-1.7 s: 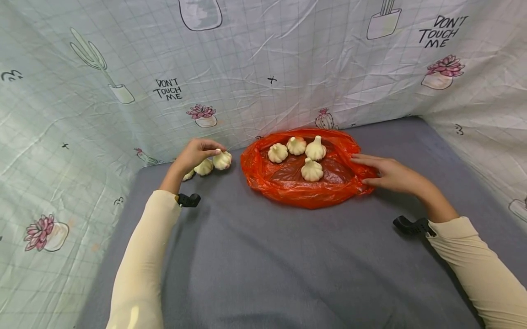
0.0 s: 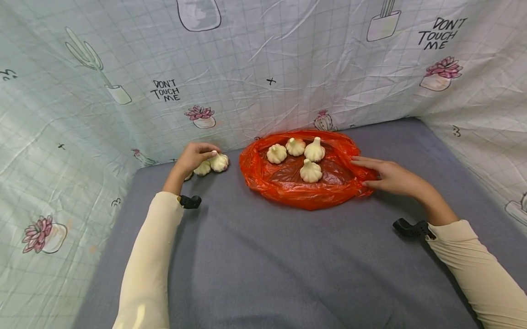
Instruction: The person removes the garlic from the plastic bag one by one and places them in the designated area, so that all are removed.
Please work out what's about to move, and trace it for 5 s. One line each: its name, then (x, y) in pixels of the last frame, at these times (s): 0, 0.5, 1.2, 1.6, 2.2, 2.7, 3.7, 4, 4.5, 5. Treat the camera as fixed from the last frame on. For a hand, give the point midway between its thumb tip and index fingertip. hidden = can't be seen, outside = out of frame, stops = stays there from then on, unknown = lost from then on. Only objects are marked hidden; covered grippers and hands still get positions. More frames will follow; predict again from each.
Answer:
left hand: (216, 152) (221, 146) (263, 147) (285, 151) (308, 154) (311, 160) (322, 162) (328, 161) (330, 163) (322, 164)

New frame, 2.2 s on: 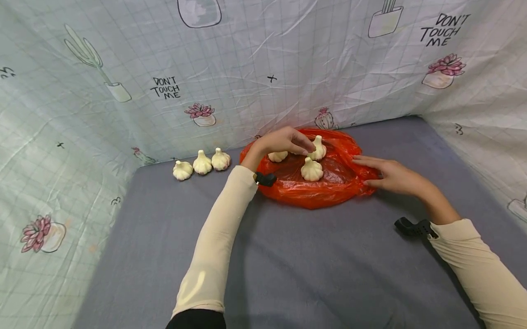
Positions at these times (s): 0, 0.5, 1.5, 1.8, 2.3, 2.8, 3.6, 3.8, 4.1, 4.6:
white garlic bulb: (311, 170) (311, 170) (317, 170) (320, 170) (321, 171) (316, 170) (310, 167) (304, 166) (297, 166) (282, 167)
left hand: (309, 153) (312, 158) (323, 160) (329, 160) (331, 162) (323, 162) (318, 158) (312, 158) (304, 158) (289, 160)

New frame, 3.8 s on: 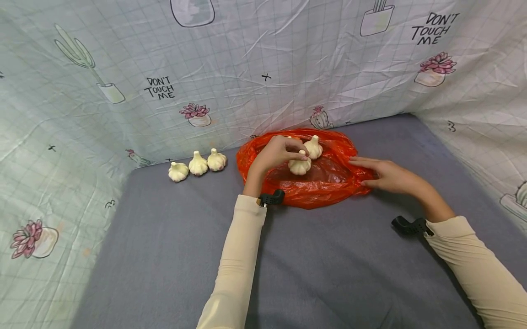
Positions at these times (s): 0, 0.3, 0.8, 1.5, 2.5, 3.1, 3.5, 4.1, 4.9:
white garlic bulb: (300, 164) (292, 164) (277, 166) (258, 169) (231, 177) (219, 180) (211, 181) (204, 183) (188, 186)
left hand: (307, 157) (299, 157) (284, 159) (263, 160) (233, 167) (219, 171) (212, 172) (205, 175) (187, 177)

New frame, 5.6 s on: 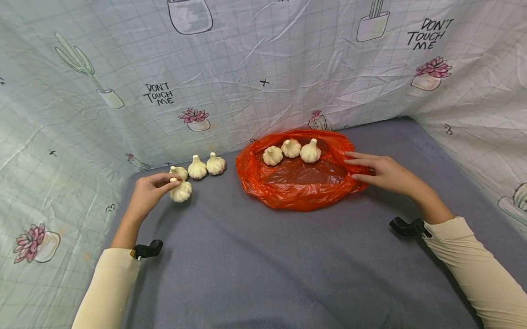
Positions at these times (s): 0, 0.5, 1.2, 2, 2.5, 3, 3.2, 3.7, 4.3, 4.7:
left hand: (178, 180) (174, 181) (169, 185) (170, 184) (169, 183) (165, 173) (170, 168) (210, 159) (248, 156) (260, 148)

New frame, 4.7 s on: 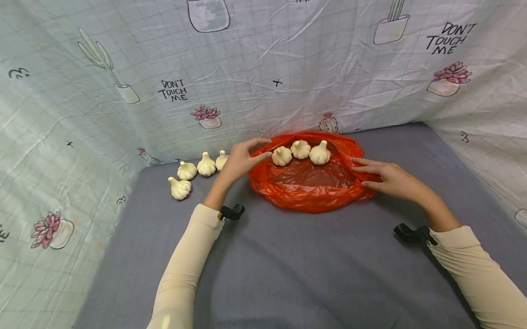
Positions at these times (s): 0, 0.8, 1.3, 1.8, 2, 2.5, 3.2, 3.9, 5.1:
white garlic bulb: (282, 156) (282, 156) (283, 156) (283, 157) (283, 156) (282, 156) (281, 157) (267, 156) (253, 166)
left hand: (270, 148) (276, 148) (283, 148) (285, 149) (286, 148) (287, 148) (286, 149) (270, 148) (252, 158)

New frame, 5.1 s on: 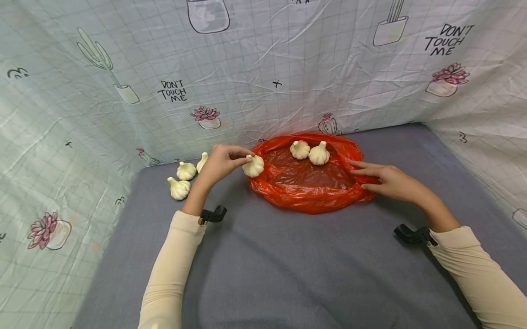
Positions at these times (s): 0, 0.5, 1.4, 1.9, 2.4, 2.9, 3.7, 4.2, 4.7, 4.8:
white garlic bulb: (253, 166) (244, 171) (221, 174) (215, 176) (207, 179) (204, 179) (201, 181) stops
left hand: (251, 158) (242, 163) (219, 166) (212, 167) (203, 171) (201, 171) (198, 173) stops

